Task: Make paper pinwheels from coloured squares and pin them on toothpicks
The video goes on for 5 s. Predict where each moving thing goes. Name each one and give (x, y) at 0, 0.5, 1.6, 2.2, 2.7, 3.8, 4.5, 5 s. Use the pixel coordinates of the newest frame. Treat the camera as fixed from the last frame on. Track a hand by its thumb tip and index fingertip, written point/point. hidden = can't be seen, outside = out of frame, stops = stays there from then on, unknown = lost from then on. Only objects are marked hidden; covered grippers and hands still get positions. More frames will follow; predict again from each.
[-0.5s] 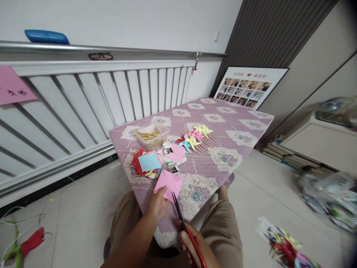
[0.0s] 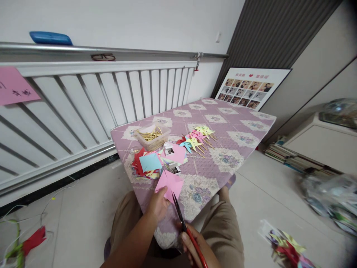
pink paper square: (170, 185) (170, 186) (171, 186) (171, 185) (171, 185) (180, 215) (178, 199) (169, 189)
red-handled scissors: hidden hidden (185, 225) (185, 225) (186, 225) (197, 216) (198, 215) hidden
left hand: (169, 186)/(169, 185) (169, 186)/(170, 185) (170, 186)/(170, 185) (170, 186)/(171, 185) (170, 186)/(171, 185) (177, 209)/(179, 207) (177, 198)/(177, 197) (170, 189)/(169, 189)

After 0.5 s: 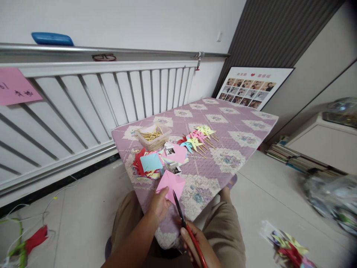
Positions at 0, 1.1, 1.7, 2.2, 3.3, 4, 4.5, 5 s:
pink paper square: (171, 186) (172, 186) (172, 186) (172, 186) (181, 216) (179, 200) (170, 189) (171, 190)
red-handled scissors: hidden (186, 226) (186, 226) (187, 225) (198, 217) (199, 216) hidden hidden
left hand: (170, 186)/(171, 185) (170, 187)/(171, 185) (170, 186)/(172, 186) (171, 187)/(172, 186) (178, 210)/(180, 207) (178, 199)/(178, 198) (171, 189)/(169, 189) (170, 190)/(170, 189)

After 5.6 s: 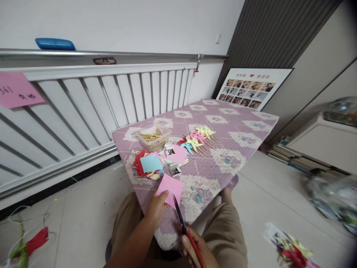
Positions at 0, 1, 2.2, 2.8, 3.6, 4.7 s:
pink paper square: (170, 190) (170, 190) (178, 218) (187, 210) (178, 200) (167, 194)
red-handled scissors: (186, 232) (186, 231) (206, 223) (205, 219) (202, 221) (186, 239)
left hand: (170, 190)/(169, 189) (169, 190)/(168, 188) (173, 216)/(178, 211) (176, 213)/(184, 210) (178, 200)/(178, 197) (168, 194)/(167, 190)
right hand: (182, 236)/(176, 235) (179, 234)/(177, 239) (200, 218)/(194, 207) (194, 212)/(192, 208) (194, 214)/(191, 208) (182, 244)/(178, 242)

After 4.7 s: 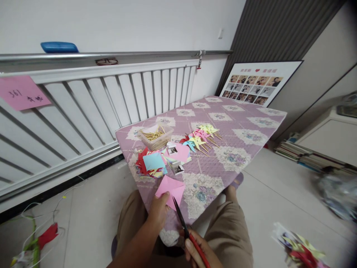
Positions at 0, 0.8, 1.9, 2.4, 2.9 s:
red-handled scissors: (189, 235) hidden (187, 232) (191, 238) (203, 228)
left hand: (171, 191)/(169, 187) (171, 190)/(170, 188) (171, 190)/(171, 190) (166, 190)/(163, 187) (166, 197)/(167, 192)

